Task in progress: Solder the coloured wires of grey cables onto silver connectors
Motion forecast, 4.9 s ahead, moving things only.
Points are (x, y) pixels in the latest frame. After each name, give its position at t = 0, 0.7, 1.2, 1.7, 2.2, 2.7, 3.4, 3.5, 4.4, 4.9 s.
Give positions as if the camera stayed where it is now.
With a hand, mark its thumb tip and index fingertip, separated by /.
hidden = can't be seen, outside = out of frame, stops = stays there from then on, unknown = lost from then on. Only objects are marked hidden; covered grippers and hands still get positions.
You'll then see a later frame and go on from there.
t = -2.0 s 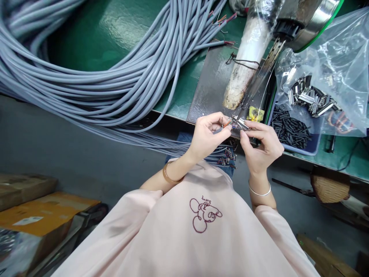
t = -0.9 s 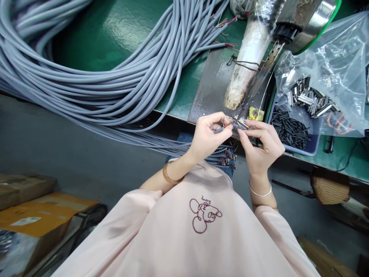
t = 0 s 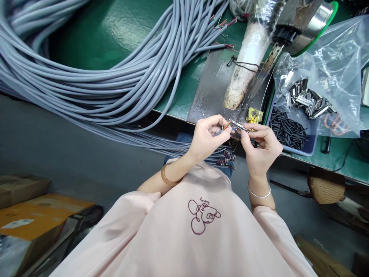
right hand: (242, 131)/(246, 137) (238, 129)/(242, 134) (238, 130)/(241, 134) (238, 129)/(241, 132) (252, 137)/(253, 136) (239, 137)/(241, 138) (239, 131)/(242, 134) (239, 132)/(243, 135) (237, 135)/(241, 137) (268, 142)/(277, 140)

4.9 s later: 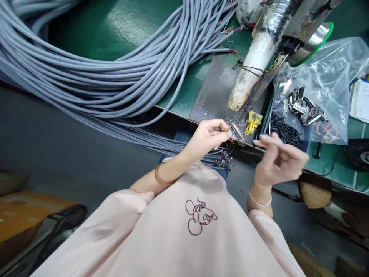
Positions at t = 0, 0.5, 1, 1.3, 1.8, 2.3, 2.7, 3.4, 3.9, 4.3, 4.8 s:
silver connector: (236, 132) (236, 132) (237, 132) (239, 130) (237, 129) (239, 124) (239, 124) (237, 126) (239, 122) (236, 125) (236, 134)
left hand: (235, 135)/(227, 137) (235, 134)/(226, 136) (235, 134)/(226, 136) (238, 133)/(230, 135) (237, 131)/(229, 134) (236, 126)/(229, 131) (236, 126)/(231, 131) (236, 128)/(229, 132) (236, 124)/(231, 129) (233, 127)/(228, 132) (230, 137)/(228, 134)
right hand: (267, 143)/(276, 142) (266, 141)/(273, 132) (279, 157)/(289, 149) (245, 143)/(250, 143) (241, 138)/(243, 139) (241, 134)/(242, 137) (240, 134)/(242, 139) (241, 135)/(242, 138) (240, 132)/(240, 134) (236, 136)/(238, 139) (241, 139)/(243, 144)

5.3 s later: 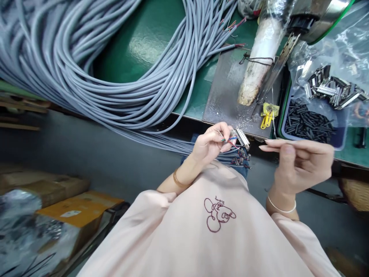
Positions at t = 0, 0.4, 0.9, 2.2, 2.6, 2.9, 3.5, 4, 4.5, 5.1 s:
silver connector: (243, 138) (246, 133) (249, 125) (252, 119) (251, 123) (250, 122) (250, 125) (242, 127) (248, 125) (249, 117)
grey cable with coloured wires: (228, 141) (233, 139) (236, 132) (236, 127) (238, 130) (235, 132) (240, 133) (228, 136) (235, 134) (235, 126)
left hand: (225, 140)/(222, 140) (239, 138)/(232, 138) (247, 127)/(238, 130) (249, 123)/(244, 124) (248, 127)/(241, 129) (250, 129)/(243, 131) (251, 131)/(244, 131) (233, 129)/(229, 131) (248, 132)/(240, 133) (247, 124)/(241, 124)
right hand: (281, 145)/(291, 140) (250, 141)/(253, 142) (254, 135)/(257, 137) (255, 131)/(258, 133) (258, 129)/(262, 134) (256, 131)/(258, 133) (254, 135)/(255, 137) (264, 139)/(270, 141) (253, 134)/(255, 134) (255, 128)/(258, 130)

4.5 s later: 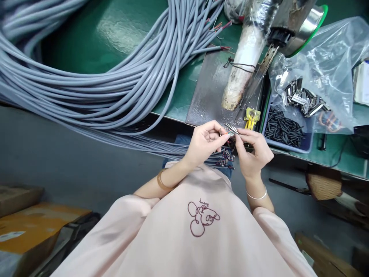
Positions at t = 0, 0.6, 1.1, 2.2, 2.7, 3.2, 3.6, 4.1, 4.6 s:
silver connector: (231, 129) (233, 121) (235, 121) (219, 164) (190, 133) (176, 135) (230, 148) (234, 140) (232, 137)
grey cable with coloured wires: (219, 137) (219, 130) (220, 129) (205, 167) (175, 139) (159, 141) (215, 150) (221, 143) (219, 147)
left hand: (232, 136)/(224, 137) (230, 127)/(225, 128) (230, 127)/(226, 128) (214, 167)/(210, 165) (191, 140)/(191, 137) (160, 121)/(167, 119) (224, 149)/(220, 146) (230, 142)/(225, 140) (220, 145)/(221, 144)
right hand: (237, 137)/(238, 138) (239, 131)/(240, 134) (238, 132)/(240, 135) (256, 165)/(254, 164) (251, 159)/(250, 158) (254, 158)/(252, 159) (281, 169)/(282, 170) (256, 151)/(260, 154) (240, 146)/(243, 150)

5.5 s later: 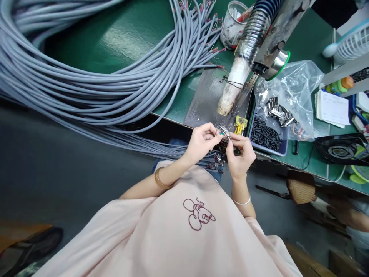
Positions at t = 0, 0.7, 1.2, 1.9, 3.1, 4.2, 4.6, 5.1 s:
silver connector: (225, 132) (226, 125) (227, 125) (225, 124) (226, 133) (224, 143) (221, 139) (224, 138)
grey cable with coloured wires: (214, 137) (213, 130) (214, 129) (214, 131) (214, 135) (213, 145) (210, 146) (212, 150)
left hand: (226, 136)/(216, 138) (226, 129)/(217, 130) (227, 128)/(218, 128) (226, 130)/(219, 132) (226, 138)/(218, 138) (222, 146)/(218, 146) (217, 147)/(219, 146) (219, 151)/(222, 148)
right hand: (229, 143)/(230, 146) (231, 136)/(232, 139) (230, 134)/(232, 138) (230, 135)/(232, 139) (232, 143)/(234, 143) (237, 145)/(240, 140) (229, 147)/(229, 141) (224, 150)/(222, 154)

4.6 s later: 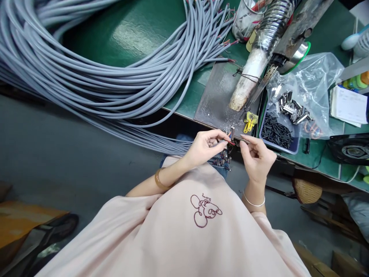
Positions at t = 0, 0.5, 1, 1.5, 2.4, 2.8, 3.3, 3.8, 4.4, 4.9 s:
silver connector: (232, 135) (235, 134) (233, 138) (234, 141) (232, 137) (234, 130) (237, 125) (238, 122) stops
grey cable with coloured wires: (221, 142) (222, 145) (221, 147) (222, 145) (221, 138) (221, 133) (223, 127) stops
left hand: (228, 143)/(230, 142) (230, 147)/(233, 144) (230, 146)/(229, 148) (233, 149)/(228, 148) (231, 139)/(222, 140) (235, 133)/(225, 135) (234, 127)/(227, 129) (236, 123)/(229, 125) stops
right hand: (241, 143)/(240, 137) (235, 147)/(233, 150) (235, 148)/(235, 151) (236, 144)/(229, 138) (273, 146)/(280, 142) (237, 142)/(238, 145) (240, 136)/(241, 140) (241, 131)/(243, 134) (241, 134)/(243, 136) (241, 130)/(241, 130)

